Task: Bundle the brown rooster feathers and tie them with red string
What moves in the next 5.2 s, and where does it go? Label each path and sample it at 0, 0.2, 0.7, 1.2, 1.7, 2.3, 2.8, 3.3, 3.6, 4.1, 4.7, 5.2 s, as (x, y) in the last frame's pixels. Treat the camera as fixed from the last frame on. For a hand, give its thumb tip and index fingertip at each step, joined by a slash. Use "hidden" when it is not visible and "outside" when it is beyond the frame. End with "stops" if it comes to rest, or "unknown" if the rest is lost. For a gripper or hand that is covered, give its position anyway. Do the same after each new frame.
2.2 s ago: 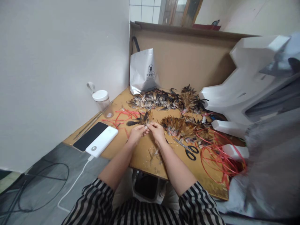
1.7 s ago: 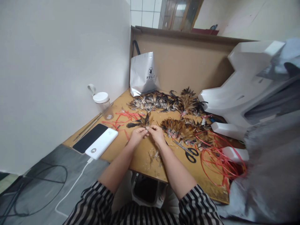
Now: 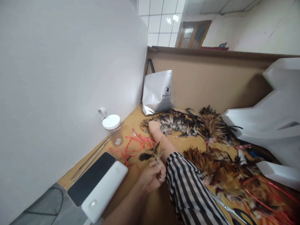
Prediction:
small fan-shaped bundle of brown and black feathers: (155, 153) (155, 154) (156, 155) (152, 162) (155, 169) (156, 170) (159, 170) (158, 170) (158, 170) (158, 172) (158, 173) (162, 175)
handful of loose brown feathers: (147, 125) (150, 121) (166, 116) (170, 169) (175, 185) (179, 196) (184, 217) stops
left hand: (162, 166)/(160, 171) (162, 167)/(160, 171) (160, 167)/(158, 166) (160, 172)/(159, 169) (161, 181)/(160, 175) (161, 181)/(162, 177) (164, 182)/(165, 180) (166, 183)/(166, 181) (166, 183)/(167, 182) (166, 186)/(167, 184) (167, 186)/(167, 184) (170, 188)/(171, 185)
right hand: (152, 124)/(151, 125) (154, 123)/(153, 121) (171, 123)/(169, 118) (180, 182)/(177, 170) (190, 180)/(185, 176) (178, 190)/(175, 184) (178, 189)/(175, 186) (186, 185)/(183, 182) (187, 185)/(185, 178) (190, 185)/(189, 182) (190, 189)/(188, 179) (179, 186)/(179, 173)

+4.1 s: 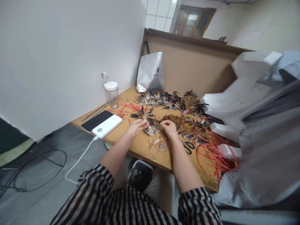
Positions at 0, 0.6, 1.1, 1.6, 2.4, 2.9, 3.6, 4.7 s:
right hand: (161, 123)/(161, 124) (160, 124)/(161, 122) (152, 115)/(154, 112) (151, 117)/(152, 114) (148, 118)/(150, 121) (154, 121)/(155, 122) (156, 118)/(157, 119) (155, 116)/(157, 118)

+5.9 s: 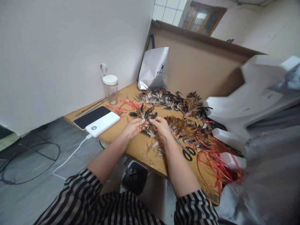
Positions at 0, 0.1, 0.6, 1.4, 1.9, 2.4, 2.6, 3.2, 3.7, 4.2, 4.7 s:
left hand: (145, 121)/(146, 121) (146, 122)/(148, 122) (146, 121)/(147, 123) (144, 120)/(144, 120) (148, 122)/(148, 123) (150, 125)/(150, 127) (151, 126)/(150, 128) (146, 121)/(146, 122) (146, 121)/(146, 123) (148, 124)/(149, 124) (146, 124)/(147, 124)
right hand: (151, 120)/(154, 123) (150, 120)/(153, 123) (151, 121)/(152, 121) (156, 118)/(155, 118) (152, 124)/(151, 126) (152, 124)/(152, 125) (152, 123)/(152, 124) (161, 122)/(161, 125) (162, 120)/(162, 122) (151, 119)/(152, 121) (150, 123)/(148, 121)

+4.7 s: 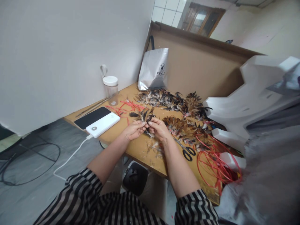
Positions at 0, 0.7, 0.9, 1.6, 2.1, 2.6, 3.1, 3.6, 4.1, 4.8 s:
right hand: (150, 123)/(148, 121) (150, 120)/(153, 124) (149, 121)/(152, 124) (156, 118)/(156, 120) (161, 126)/(161, 128) (158, 125)/(158, 127) (157, 124)/(157, 121) (151, 122)/(152, 123) (149, 122)/(150, 123) (149, 122)/(149, 124)

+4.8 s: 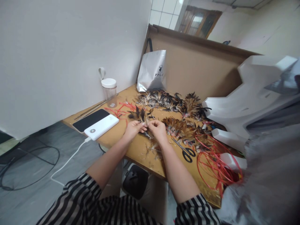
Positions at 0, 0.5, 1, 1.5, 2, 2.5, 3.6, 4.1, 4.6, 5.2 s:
left hand: (146, 123)/(146, 126) (146, 124)/(146, 125) (147, 124)/(146, 127) (146, 124)/(145, 126) (147, 125)/(147, 126) (148, 126)/(147, 129) (148, 129)/(148, 132) (149, 128)/(149, 130) (145, 119)/(146, 120) (148, 124)/(149, 126)
right hand: (148, 123)/(148, 125) (148, 123)/(150, 126) (148, 122)/(149, 125) (147, 124)/(148, 126) (148, 123)/(149, 126) (147, 123)/(149, 127) (148, 125)/(150, 129) (146, 124)/(150, 128) (146, 126)/(146, 119) (147, 125)/(150, 128)

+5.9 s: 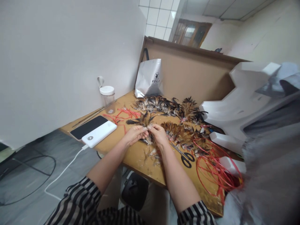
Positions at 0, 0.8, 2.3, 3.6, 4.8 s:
right hand: (148, 128)/(149, 127) (149, 127)/(149, 126) (148, 128)/(149, 128) (147, 127)/(148, 131) (150, 134)/(150, 135)

